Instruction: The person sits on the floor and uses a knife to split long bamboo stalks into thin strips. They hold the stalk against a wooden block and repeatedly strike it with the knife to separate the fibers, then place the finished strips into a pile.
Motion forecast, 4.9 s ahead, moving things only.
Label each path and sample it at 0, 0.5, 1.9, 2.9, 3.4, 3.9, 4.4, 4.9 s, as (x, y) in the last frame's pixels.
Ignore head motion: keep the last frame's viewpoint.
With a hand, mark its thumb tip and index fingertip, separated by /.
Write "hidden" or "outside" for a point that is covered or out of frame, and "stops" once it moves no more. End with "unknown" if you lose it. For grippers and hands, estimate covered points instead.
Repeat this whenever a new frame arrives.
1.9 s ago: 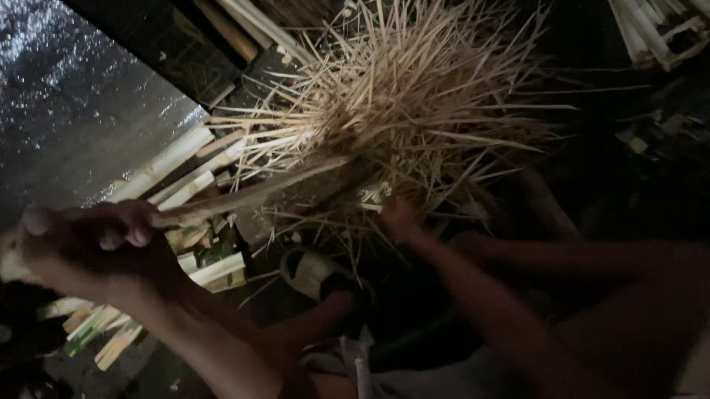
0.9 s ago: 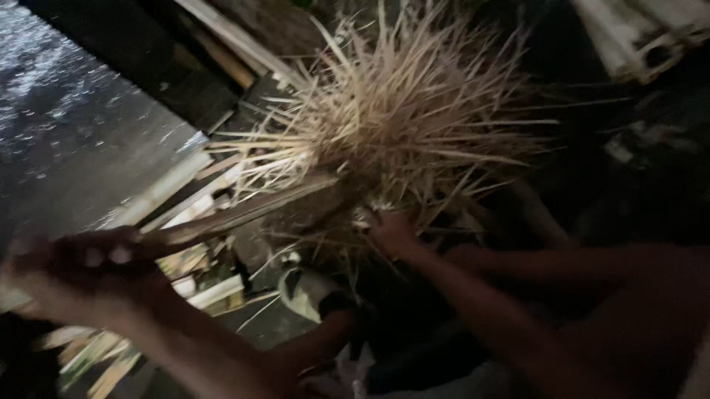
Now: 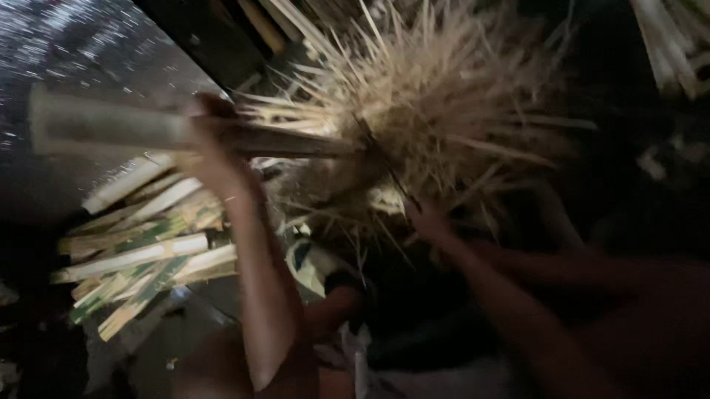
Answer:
long knife with dark handle: (388, 168) (403, 206) hidden (373, 173) (215, 135) (301, 176) (325, 158) (343, 172)
split bamboo strip: (200, 133) (147, 156) (210, 125) stops
split bamboo strip: hidden hidden hidden (227, 139) (295, 114) (304, 127) (301, 116) (288, 128)
left hand: (140, 128)/(174, 124) (194, 180)/(190, 163) (190, 137)/(177, 135) (140, 131)/(108, 96) (265, 170)/(223, 174) (264, 164)/(225, 183) (252, 159)/(203, 174) (249, 154)/(204, 165)
right hand: (405, 200)/(409, 210) (414, 222)/(417, 227) (432, 196)/(437, 189) (381, 210)/(389, 194) (352, 230)/(357, 207) (363, 239)/(370, 212) (363, 215)/(369, 187) (386, 218)/(396, 193)

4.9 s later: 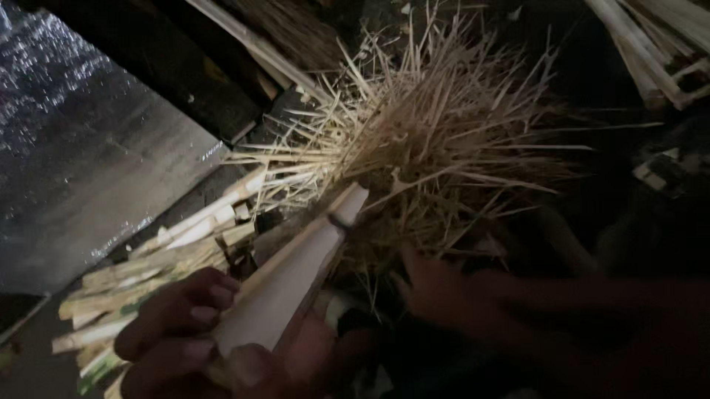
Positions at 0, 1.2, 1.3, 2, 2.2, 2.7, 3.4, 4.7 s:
long knife with dark handle: (344, 226) (333, 216) (355, 199) (315, 224) (325, 205) (327, 198) (316, 212) (257, 319)
split bamboo strip: (291, 266) (234, 278) (207, 300) (166, 324) (132, 339) (145, 316) (188, 365) (215, 366)
left hand: (254, 314)/(205, 330) (149, 327)/(107, 318) (144, 312)/(98, 303) (94, 315)/(71, 317) (31, 338)/(8, 328) outside outside outside
right hand: (393, 272)/(400, 242) (371, 263)/(382, 231) (377, 237)/(391, 210) (342, 261)/(353, 247) (357, 251)/(370, 241) (357, 238)/(366, 215) (361, 263)/(371, 239) (341, 358)/(338, 316)

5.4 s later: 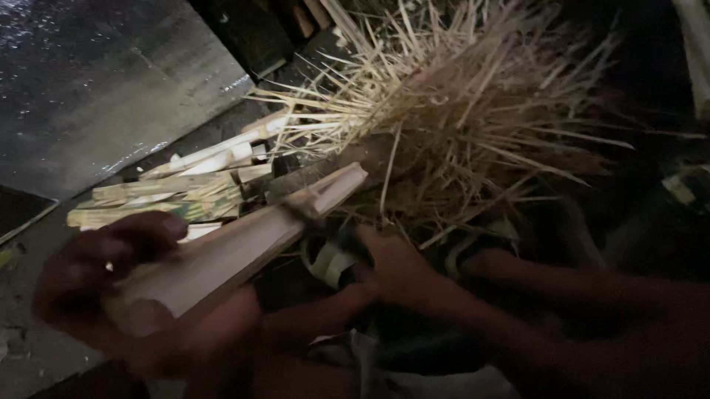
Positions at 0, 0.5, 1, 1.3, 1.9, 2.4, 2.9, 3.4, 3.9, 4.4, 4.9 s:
long knife with dark handle: (302, 216) (260, 192) (374, 175) (304, 208) (347, 172) (348, 184) (379, 194) (412, 176) (426, 224) (440, 146) (421, 224)
split bamboo strip: (238, 244) (217, 245) (222, 240) (219, 247) (222, 241) (219, 234) (224, 234) (265, 228) (251, 201) (303, 183) (323, 148)
left hand: (173, 282)/(126, 276) (388, 286)/(380, 274) (392, 310)/(388, 294) (394, 303)/(390, 284) (374, 288)/(365, 258) (189, 305)/(103, 278) (139, 264)/(96, 216) (136, 305)/(158, 210) (431, 257)/(417, 255) (411, 275)/(398, 274) (425, 279)/(413, 277)
right hand: (357, 257)/(363, 227) (366, 252)/(367, 213) (388, 217)/(396, 198) (366, 257)/(370, 238) (373, 230)/(385, 211) (371, 232)/(381, 206) (383, 226)/(389, 216) (412, 217)/(425, 198) (422, 237)/(424, 220) (481, 244)/(457, 226) (460, 285)/(446, 258)

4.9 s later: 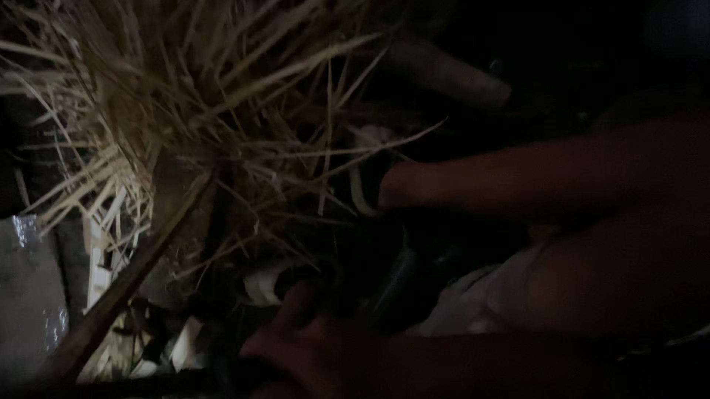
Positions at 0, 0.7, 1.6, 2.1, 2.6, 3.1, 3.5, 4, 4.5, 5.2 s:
long knife with dark handle: (155, 385) (141, 353) (165, 221) (139, 240) (166, 208) (158, 201) (140, 252) outside (180, 383) (202, 257)
split bamboo strip: (122, 288) (131, 309) (99, 330) (92, 371) (130, 393) (175, 368) outside outside outside outside
left hand: (346, 292)/(341, 293) (342, 302)/(341, 299) (347, 301)/(347, 294) (341, 297)/(344, 286) (330, 284)/(333, 269) (320, 288)/(322, 268) (249, 340)/(247, 310) outside outside outside
right hand: (270, 390)/(256, 351) outside/(272, 365) (268, 278)/(284, 277) (261, 291)/(265, 288) (266, 276)/(274, 252) (255, 278)/(262, 253) (240, 296)/(256, 252) outside/(221, 381) (221, 390)/(245, 345) (238, 265)/(262, 252)

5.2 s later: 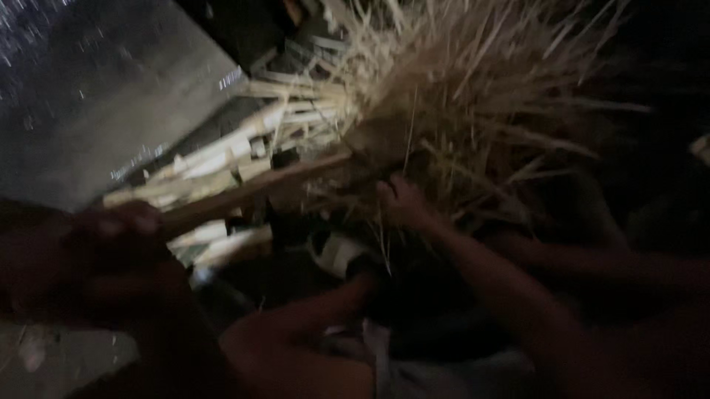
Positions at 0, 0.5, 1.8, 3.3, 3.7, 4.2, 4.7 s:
long knife with dark handle: (355, 153) (395, 164) (338, 193) (365, 181) (392, 161) (376, 157) (377, 160)
split bamboo strip: (211, 205) (218, 172) (191, 237) (183, 239) (186, 213) (186, 224) (179, 227)
left hand: (36, 275)/(61, 220) (118, 119)/(139, 109) (84, 280)/(124, 274) (37, 294)/(90, 290) (19, 282)/(73, 267) (17, 285)/(66, 265) (1, 303)/(38, 266)
right hand: (378, 178)/(389, 184) (406, 177)/(413, 179) (355, 228)/(353, 206) (378, 200)/(384, 204) (389, 172)/(407, 185) (386, 186)/(396, 187) (388, 182)/(401, 196)

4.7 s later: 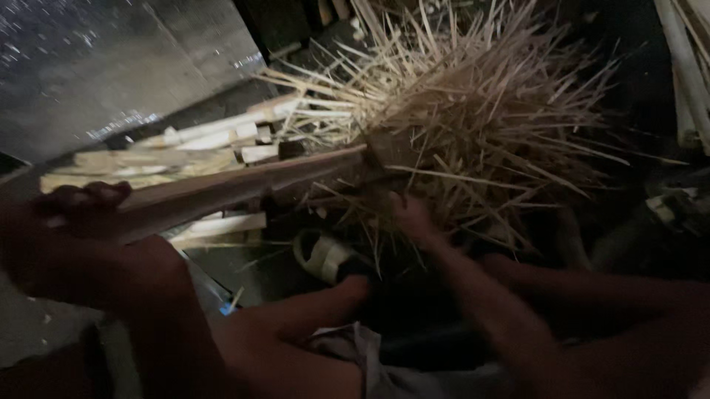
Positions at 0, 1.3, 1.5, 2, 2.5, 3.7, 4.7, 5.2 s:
long knife with dark handle: (379, 172) (311, 201) (319, 147) (335, 173) (364, 174) (382, 176) (380, 173) (423, 163)
split bamboo strip: (200, 196) (285, 201) (282, 195) (252, 141) (227, 151) (181, 134) (185, 143) (301, 232)
left hand: (2, 240)/(45, 208) (247, 229)/(191, 223) (251, 214)/(208, 208) (207, 120)/(168, 118) (125, 130)/(114, 127) (40, 117)/(20, 100) (70, 135)/(71, 128) (304, 172)/(312, 175)
right hand: (387, 194)/(396, 210) (372, 264)/(376, 259) (368, 231)/(369, 236) (376, 228)/(367, 216) (384, 202)/(385, 216) (384, 188)/(392, 206) (392, 195)/(397, 207) (422, 185)/(420, 193)

